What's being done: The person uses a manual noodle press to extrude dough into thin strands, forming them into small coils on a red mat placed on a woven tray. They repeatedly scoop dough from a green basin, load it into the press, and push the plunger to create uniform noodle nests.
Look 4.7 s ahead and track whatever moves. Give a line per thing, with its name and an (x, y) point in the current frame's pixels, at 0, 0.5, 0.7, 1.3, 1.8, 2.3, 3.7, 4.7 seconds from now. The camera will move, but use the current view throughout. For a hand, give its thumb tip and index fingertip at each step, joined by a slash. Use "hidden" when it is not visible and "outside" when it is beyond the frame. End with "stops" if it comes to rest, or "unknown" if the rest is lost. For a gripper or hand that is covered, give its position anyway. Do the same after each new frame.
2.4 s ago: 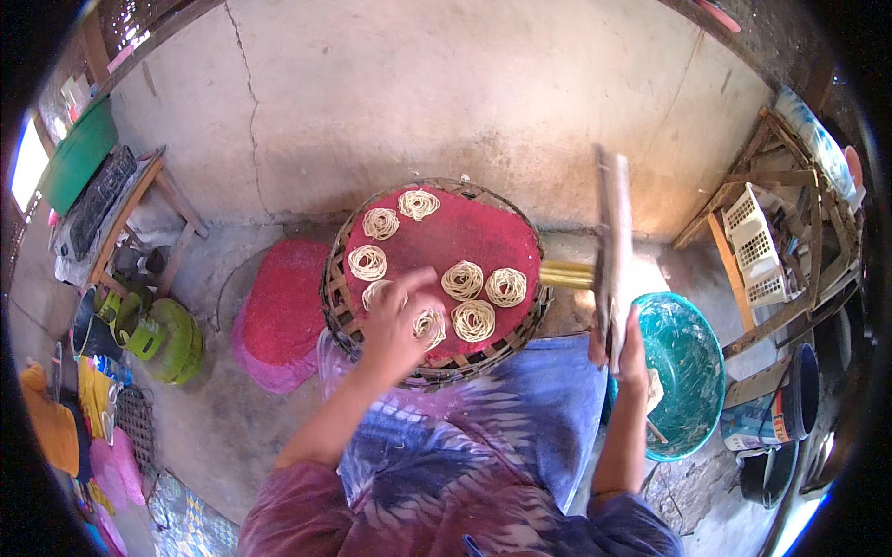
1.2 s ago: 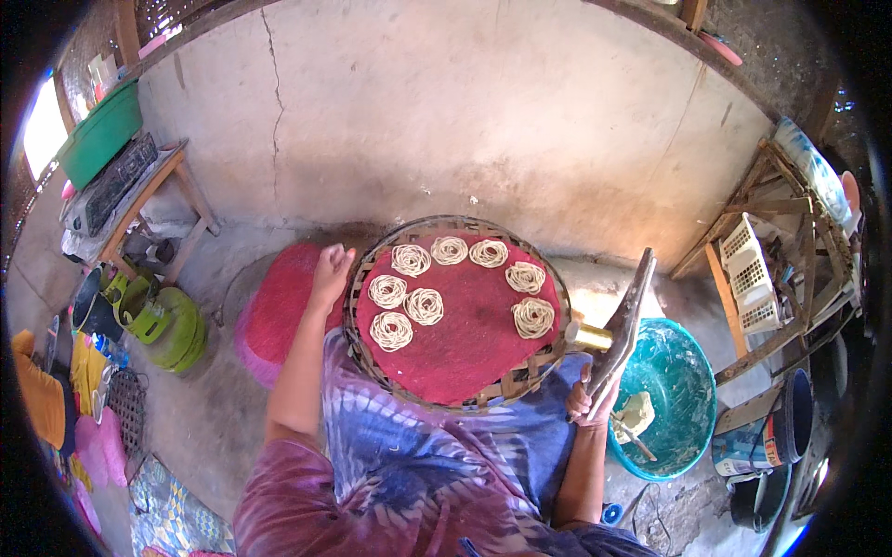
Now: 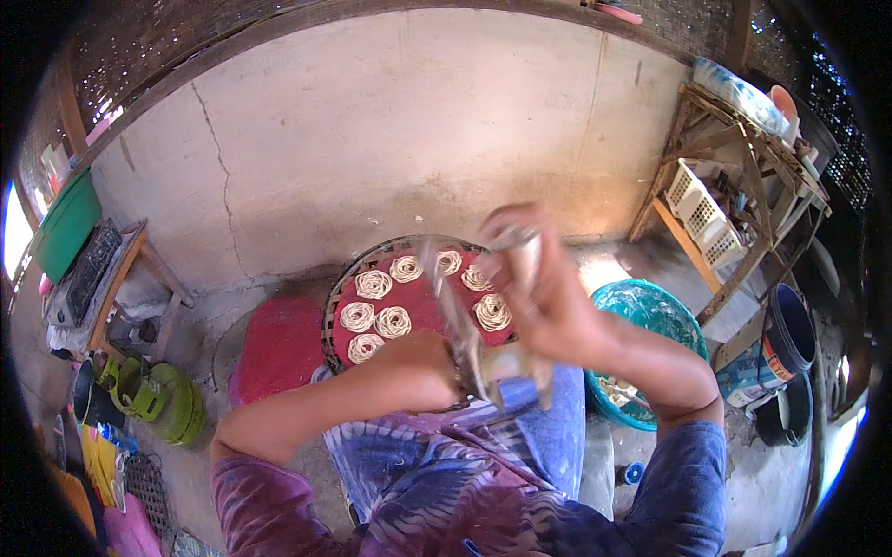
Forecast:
wooden noodle press body with brass barrel: (474, 365) (470, 307) (444, 259) (560, 302) (531, 290) (519, 290) (434, 281) (406, 287)
pale wooden press plunger: (521, 285) (595, 292) (570, 296) (596, 337) (582, 334) (577, 334) (310, 294) (285, 313)
dough-covered wooden spatula: (627, 395) (627, 395) (627, 395) (620, 349) (634, 368) (631, 369) (479, 287) (439, 308)
left hand: (464, 389)/(466, 372) (498, 302)/(491, 269) (487, 262)/(486, 256) (585, 321)/(584, 297) (558, 301)/(544, 276) (550, 300)/(541, 277) (433, 288)/(422, 258) (402, 292)/(388, 259)
right hand: (509, 266)/(500, 229) (673, 295)/(655, 288) (628, 342)/(627, 339) (635, 366)/(632, 364) (644, 387)/(643, 388) (629, 393)/(628, 395) (518, 311)/(493, 281) (504, 316)/(466, 285)

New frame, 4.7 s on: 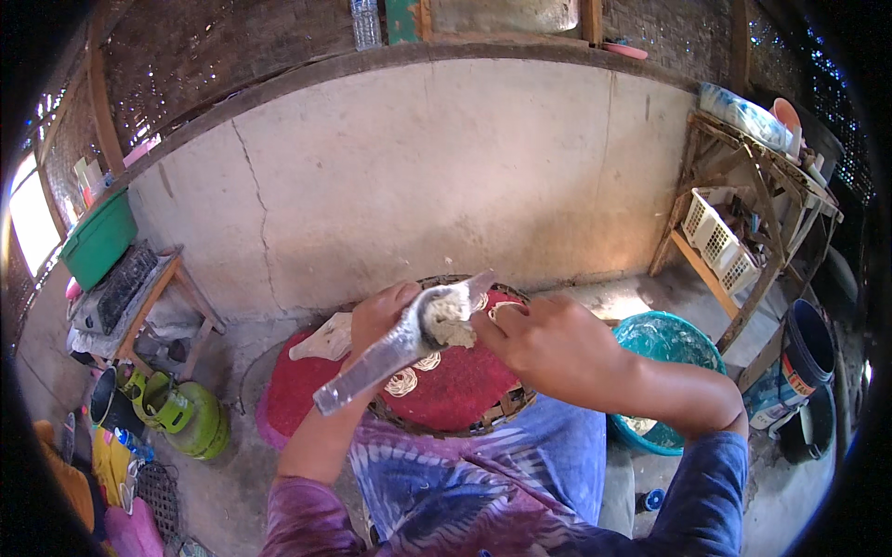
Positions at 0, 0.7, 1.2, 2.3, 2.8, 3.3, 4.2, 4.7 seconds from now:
wooden noodle press body with brass barrel: (438, 319) (393, 300) (388, 283) (471, 409) (481, 424) (443, 369) (426, 373) (458, 358)
pale wooden press plunger: (326, 338) (313, 337) hidden (566, 387) (514, 389) (466, 328) (434, 343) (477, 330)
dough-covered wooden spatula: (467, 329) (495, 329) (556, 328) (648, 429) stops
left hand: (433, 323)/(421, 294) (412, 307)/(392, 285) (385, 304)/(369, 277) (489, 428)/(495, 397) (503, 462)/(518, 415) (341, 274)/(377, 263) (315, 301)/(337, 297) (405, 321)/(422, 327)
right hand: (524, 341)/(490, 314) (545, 349)/(522, 320) (593, 374)/(586, 364) (549, 422)/(563, 356) (562, 403)/(529, 406) (517, 324)/(499, 388) (468, 336)/(486, 382) (518, 337)/(507, 372)

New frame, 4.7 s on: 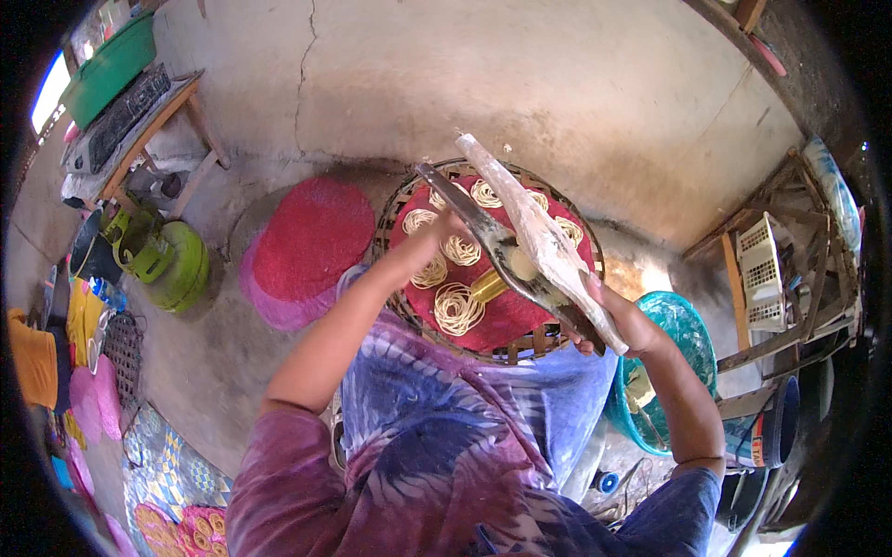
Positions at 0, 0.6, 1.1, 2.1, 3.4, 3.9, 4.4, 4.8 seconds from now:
wooden noodle press body with brass barrel: (510, 267) (524, 258) (531, 276) (535, 281) (573, 266) (519, 232) (510, 223) (537, 243)
pale wooden press plunger: (544, 244) (561, 241) (577, 245) (556, 259) (602, 253) (535, 212) (528, 204) (555, 224)
left hand: (460, 201)/(470, 213) (467, 275)/(466, 263) (409, 103)/(493, 104) (435, 157)/(466, 164) (518, 223)/(532, 200) (439, 139)/(466, 140) (433, 124)/(453, 127) (467, 141)/(501, 157)
right hand: (591, 274)/(556, 304) (602, 280)/(573, 313) (632, 287)/(578, 318) (613, 282)/(597, 332) (642, 293)/(612, 318) (575, 227)/(573, 277) (574, 224)/(570, 263) (594, 249)/(585, 283)

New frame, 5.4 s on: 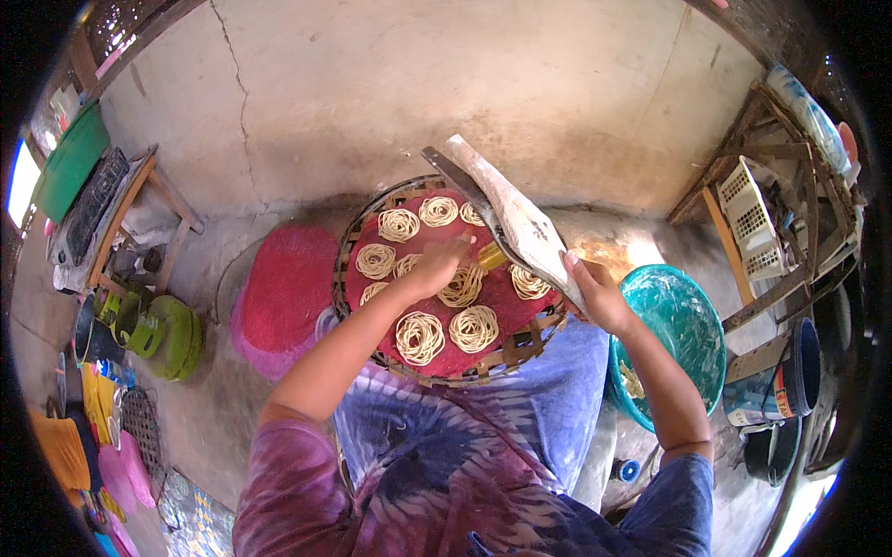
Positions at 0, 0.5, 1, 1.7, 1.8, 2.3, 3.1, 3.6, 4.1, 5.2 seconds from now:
wooden noodle press body with brass barrel: (505, 244) (473, 228) (437, 210) (459, 228) (462, 229) (466, 227) (519, 207) (432, 373) (501, 319) (669, 273)
pale wooden press plunger: (527, 226) (496, 200) (448, 187) (468, 207) (475, 207) (483, 207) (542, 193) (460, 393) (507, 434) (682, 328)
left hand: (472, 241)/(475, 240) (337, 113)/(405, 101) (344, 144)/(358, 153) (368, 157)/(386, 160) (368, 156)/(402, 153) (440, 206)/(449, 234) (436, 230)/(466, 204) (498, 414)/(513, 390) (531, 420)/(543, 390) (684, 304)/(694, 287)
right hand: (567, 256)/(553, 281) (554, 222)/(545, 268) (487, 183)/(508, 229) (504, 222)/(521, 227) (512, 228)/(523, 233) (523, 219)/(525, 247) (578, 218)/(559, 248) (524, 380)/(517, 356) (488, 437)/(467, 400) (655, 385)/(654, 387)

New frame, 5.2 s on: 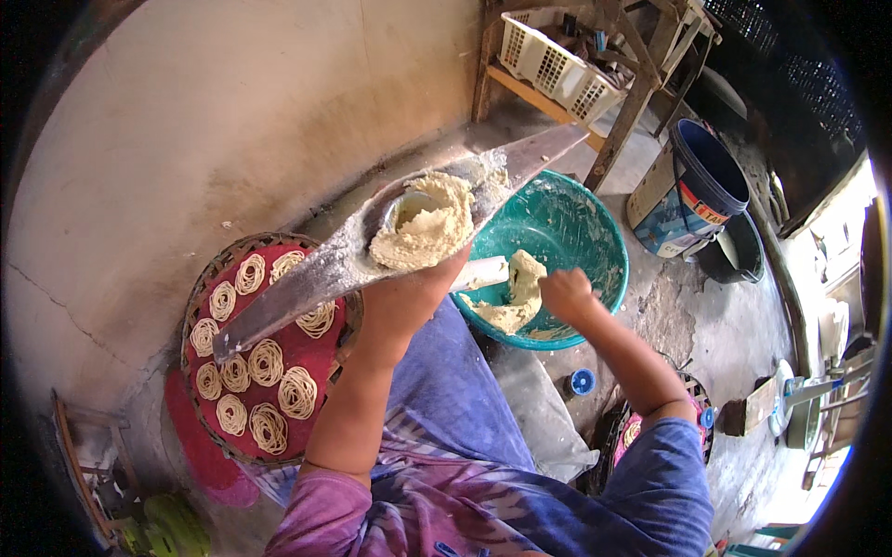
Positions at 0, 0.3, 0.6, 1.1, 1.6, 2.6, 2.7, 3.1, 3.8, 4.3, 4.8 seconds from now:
wooden noodle press body with brass barrel: (415, 226) (424, 210) (417, 212) (292, 185) (268, 306) (224, 324) (178, 314) (242, 333) (193, 285) (217, 249) (162, 344)
pale wooden press plunger: (477, 273) (475, 261) (470, 265) (294, 311) (150, 348) (138, 396) (143, 414) (153, 397) (152, 408) (143, 372) (351, 419)
dough-covered wooden spatula: (537, 283) (526, 270) (528, 280) (573, 276) (352, 251) (244, 373) (263, 354) (251, 383) (288, 291) (419, 224) (522, 331)
left hand: (463, 244)/(461, 217) (469, 223)/(465, 192) (462, 227)/(451, 193) (322, 210)/(301, 186) (256, 291)/(241, 269) (220, 317)/(188, 295) (204, 313)/(175, 296) (240, 329)/(214, 300) (210, 289)/(185, 258) (224, 254)/(200, 235) (162, 349)/(168, 316)
right hand: (547, 292)/(549, 293) (541, 272)/(542, 272) (537, 302)/(536, 297) (611, 293)/(599, 285) (438, 273)/(411, 243) (317, 373)/(256, 341) (340, 355)/(273, 322) (319, 368)/(289, 347) (363, 334)/(328, 292) (475, 283)/(464, 268) (417, 345)/(353, 376)

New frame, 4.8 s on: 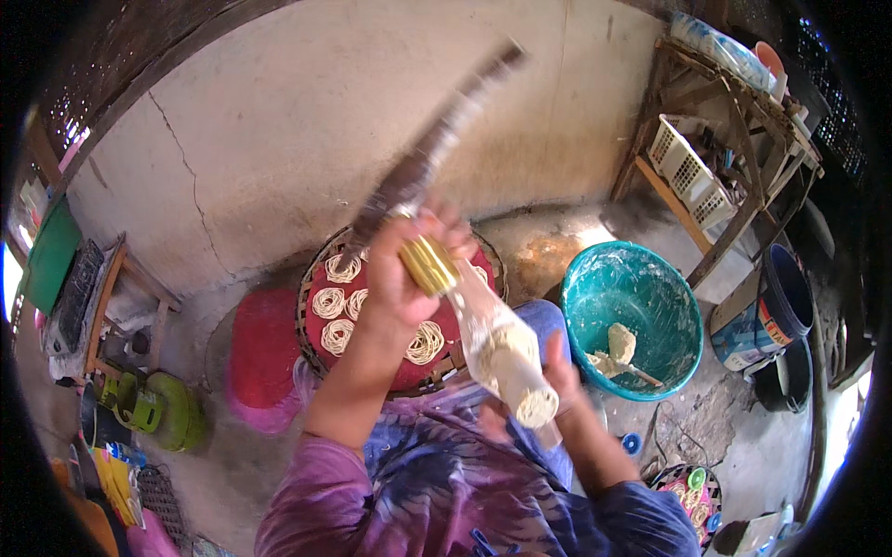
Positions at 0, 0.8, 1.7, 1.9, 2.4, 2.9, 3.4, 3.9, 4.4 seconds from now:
wooden noodle press body with brass barrel: (401, 223) (457, 389) (433, 243) (445, 237) (429, 226) (437, 237) (447, 235) (527, 237) (562, 261)
pale wooden press plunger: (502, 355) (476, 344) (455, 205) (461, 200) (442, 196) (450, 208) (471, 213) (569, 224) (596, 272)
left hand: (404, 225)/(420, 207) (483, 416)/(497, 375) (359, 171)/(388, 158) (359, 176)/(384, 162) (337, 165)/(360, 155) (355, 170)/(384, 159) (426, 232)/(441, 253) (406, 278)/(428, 258) (303, 389)/(285, 387)
right hand: (558, 329)/(488, 341) (496, 404)/(500, 325) (487, 205)/(479, 247) (487, 205)/(488, 236) (476, 204)/(483, 237) (493, 222)/(497, 257) (515, 245)/(507, 269) (587, 290)/(552, 270) (596, 317)/(555, 301)

